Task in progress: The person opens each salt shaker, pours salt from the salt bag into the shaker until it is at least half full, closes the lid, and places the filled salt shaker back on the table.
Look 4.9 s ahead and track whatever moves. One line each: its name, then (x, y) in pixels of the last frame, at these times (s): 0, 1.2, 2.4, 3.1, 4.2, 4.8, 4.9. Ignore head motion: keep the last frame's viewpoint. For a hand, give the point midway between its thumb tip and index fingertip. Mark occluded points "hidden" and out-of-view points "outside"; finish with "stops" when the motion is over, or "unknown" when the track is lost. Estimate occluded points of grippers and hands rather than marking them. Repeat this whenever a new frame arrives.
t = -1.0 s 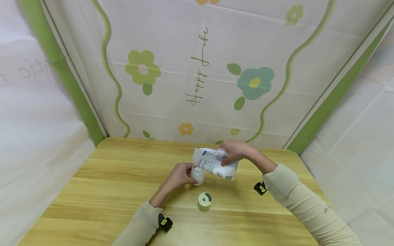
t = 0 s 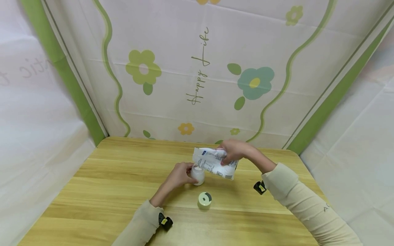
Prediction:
white salt bag: (215, 163) (217, 163) (221, 169) (228, 166) (236, 167) (234, 170) (234, 170)
right hand: (220, 163) (222, 164) (226, 172) (230, 165) (239, 165) (239, 172) (239, 172)

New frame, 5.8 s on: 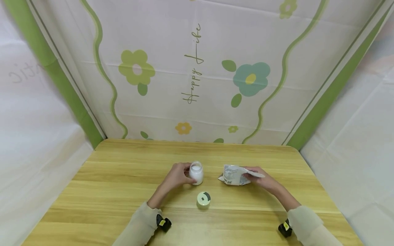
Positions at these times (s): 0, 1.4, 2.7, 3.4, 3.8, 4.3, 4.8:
right hand: (241, 175) (242, 178) (258, 168) (269, 166) (259, 174) (239, 185) (223, 193)

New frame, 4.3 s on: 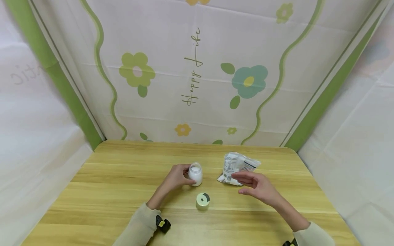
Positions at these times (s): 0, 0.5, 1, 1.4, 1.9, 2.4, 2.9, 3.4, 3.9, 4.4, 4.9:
pale green shaker lid: (203, 201) (203, 201) (203, 201) (203, 201) (203, 201) (203, 198) (206, 189) (206, 183) (207, 174) (204, 166) (201, 163)
right hand: (237, 185) (222, 193) (212, 199) (207, 201) (204, 202) (204, 199) (206, 190) (207, 184) (206, 175) (203, 167) (200, 163)

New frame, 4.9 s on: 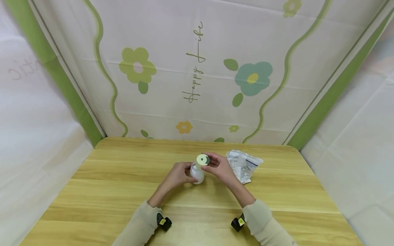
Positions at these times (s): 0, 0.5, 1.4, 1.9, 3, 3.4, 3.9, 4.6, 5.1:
right hand: (201, 161) (199, 161) (197, 162) (197, 161) (196, 163) stops

